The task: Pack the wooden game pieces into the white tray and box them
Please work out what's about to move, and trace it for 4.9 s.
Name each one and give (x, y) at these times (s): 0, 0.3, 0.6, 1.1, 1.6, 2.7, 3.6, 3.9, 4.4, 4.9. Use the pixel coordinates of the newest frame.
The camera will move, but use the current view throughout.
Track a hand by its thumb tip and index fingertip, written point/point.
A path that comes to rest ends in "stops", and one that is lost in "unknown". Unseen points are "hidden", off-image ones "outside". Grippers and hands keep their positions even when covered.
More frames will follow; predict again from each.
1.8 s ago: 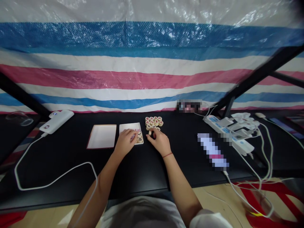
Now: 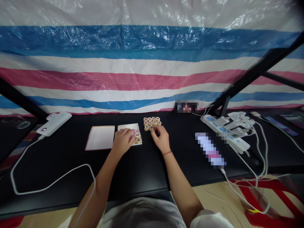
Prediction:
round wooden game piece: (138, 134) (138, 132) (139, 132) (161, 126) (162, 129) hidden hidden hidden hidden hidden
round wooden game piece: hidden hidden hidden (131, 128) (139, 133) (160, 128) stops
round wooden game piece: hidden hidden hidden hidden hidden hidden hidden hidden (134, 141) (144, 134)
left hand: (134, 134)/(135, 132) (137, 135)/(136, 136) (137, 133)/(137, 133) (132, 131)/(132, 126) (138, 136)/(139, 132) (134, 134)/(135, 128) (122, 139)/(122, 140) (123, 139)/(123, 141) (127, 133)/(127, 131) (130, 132)/(128, 131)
right hand: (152, 129)/(150, 128) (139, 133)/(137, 132) (142, 134)/(139, 131) (160, 127)/(161, 123) (144, 134)/(144, 131) (161, 130)/(161, 128) (137, 133)/(139, 138) (138, 132)/(139, 138) (135, 137)/(134, 133) (143, 136)/(143, 134)

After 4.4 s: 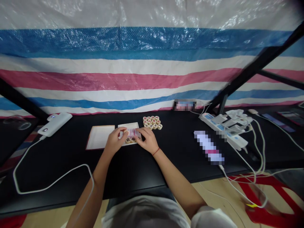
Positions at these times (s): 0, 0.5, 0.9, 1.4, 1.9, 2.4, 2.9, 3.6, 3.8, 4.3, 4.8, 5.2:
round wooden game piece: (134, 139) (143, 133) (147, 133) (147, 133) hidden hidden hidden hidden hidden hidden hidden hidden
round wooden game piece: (125, 132) (126, 131) (128, 129) (149, 129) stops
round wooden game piece: hidden hidden hidden hidden hidden hidden (138, 139) (152, 129) (154, 132) (153, 133) (153, 133) hidden
round wooden game piece: hidden hidden hidden hidden (128, 140) (127, 141) (127, 139) (127, 130) (124, 128) (140, 137) (159, 131) (153, 131)
left hand: (127, 132)/(127, 130) (129, 131)/(128, 130) (130, 132)/(127, 126) (138, 140)/(137, 132) (132, 144)/(132, 138) (132, 142)/(129, 138) (129, 139)/(128, 141) (129, 132)/(128, 128) (126, 130)/(124, 124) (138, 140)/(139, 136) (139, 142)/(137, 132) (137, 142)/(138, 135)
right hand: (135, 136)/(134, 132) (143, 135)/(143, 132) (146, 132)/(148, 131) (148, 131)/(147, 127) (148, 134)/(147, 132) (138, 138)/(139, 132) (135, 144)/(137, 138) (151, 130)/(151, 126) (154, 133)/(155, 131) (139, 140)/(140, 135) (158, 131)/(159, 129) (154, 135)/(153, 131)

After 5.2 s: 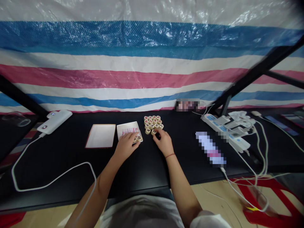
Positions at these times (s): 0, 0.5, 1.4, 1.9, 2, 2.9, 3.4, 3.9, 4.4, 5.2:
round wooden game piece: hidden hidden (139, 139) (151, 131) (161, 129) (158, 133) (158, 133) hidden hidden hidden
round wooden game piece: hidden hidden (133, 137) (129, 131) (127, 130) (140, 138) (161, 130) (158, 131) stops
left hand: (138, 142)/(139, 134) (138, 142)/(140, 137) (136, 138)/(136, 137) (132, 133)/(131, 131) (130, 131)/(128, 128) (139, 140)/(142, 137) (139, 141)/(138, 138) (138, 141)/(138, 140) (139, 143)/(140, 141) (140, 143)/(142, 141)
right hand: (155, 135)/(154, 131) (152, 134)/(151, 130) (135, 144)/(136, 134) (150, 133)/(150, 127) (159, 130)/(161, 127) (139, 141)/(140, 136) (160, 132)/(162, 129) (158, 134)/(158, 130) (157, 133)/(158, 130) (144, 140)/(140, 139)

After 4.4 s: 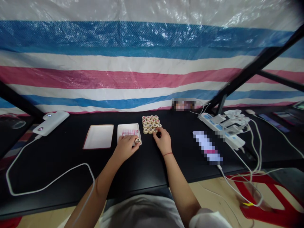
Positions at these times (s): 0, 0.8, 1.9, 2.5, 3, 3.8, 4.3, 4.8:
folded red-lined game board sheet: (130, 133) (130, 133) (130, 133) (130, 133) (130, 133) (130, 133) (125, 135) (124, 134)
round wooden game piece: (137, 141) (138, 141) (160, 126) stops
round wooden game piece: hidden hidden (139, 136) (152, 129) (161, 132) stops
left hand: (138, 143)/(138, 141) (138, 143)/(140, 141) (140, 139)/(138, 135) (144, 144)/(141, 132) (137, 143)/(137, 142) (138, 141)/(137, 140) (116, 131)/(116, 131) (117, 134)/(117, 133)
right hand: (155, 132)/(156, 130) (143, 140)/(138, 139) (161, 130)/(160, 129) (154, 132)/(153, 127) (162, 134)/(161, 132) (161, 133)/(161, 131) (126, 136)/(125, 132) (124, 135)/(125, 134)

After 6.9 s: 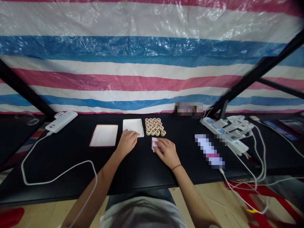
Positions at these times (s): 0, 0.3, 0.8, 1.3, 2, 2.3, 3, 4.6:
white square tray: (133, 128) (133, 128) (133, 128) (133, 128) (133, 128) (133, 128) (133, 128) (134, 137)
folded red-lined game board sheet: (158, 145) (160, 145) (160, 145) (160, 145) (160, 145) (160, 145) (160, 145) (135, 137)
left hand: (136, 137)/(140, 135) (133, 147)/(133, 150) (135, 148)/(134, 146) (136, 147)/(136, 147) (135, 147)/(135, 148) (135, 148)/(136, 148) (135, 147)/(135, 148) (126, 128)/(127, 127)
right hand: (156, 147)/(156, 144) (136, 149)/(137, 150) (137, 146)/(140, 150) (137, 145)/(142, 149) (137, 145)/(141, 149) (137, 145)/(141, 149) (137, 146)/(141, 149) (136, 140)/(134, 136)

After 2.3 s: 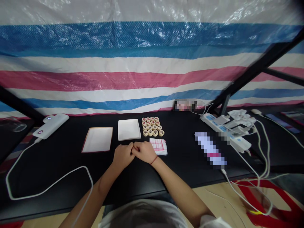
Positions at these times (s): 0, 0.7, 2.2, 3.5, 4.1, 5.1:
white square tray: (129, 129) (129, 129) (130, 139) (134, 144) stops
folded red-lined game board sheet: (159, 146) (159, 146) (131, 140) (132, 144) stops
round wooden game piece: hidden (143, 120) (143, 120) (139, 121) (124, 136) (124, 136)
left hand: (132, 151)/(132, 151) (131, 150)/(132, 151) (121, 130)/(122, 129) (122, 133)/(124, 134) (121, 133)/(124, 129) (126, 139)/(129, 131)
right hand: (133, 149)/(138, 153) (133, 149)/(138, 153) (132, 143)/(129, 139) (138, 122)/(138, 118) (129, 137)/(126, 133) (141, 123)/(139, 119)

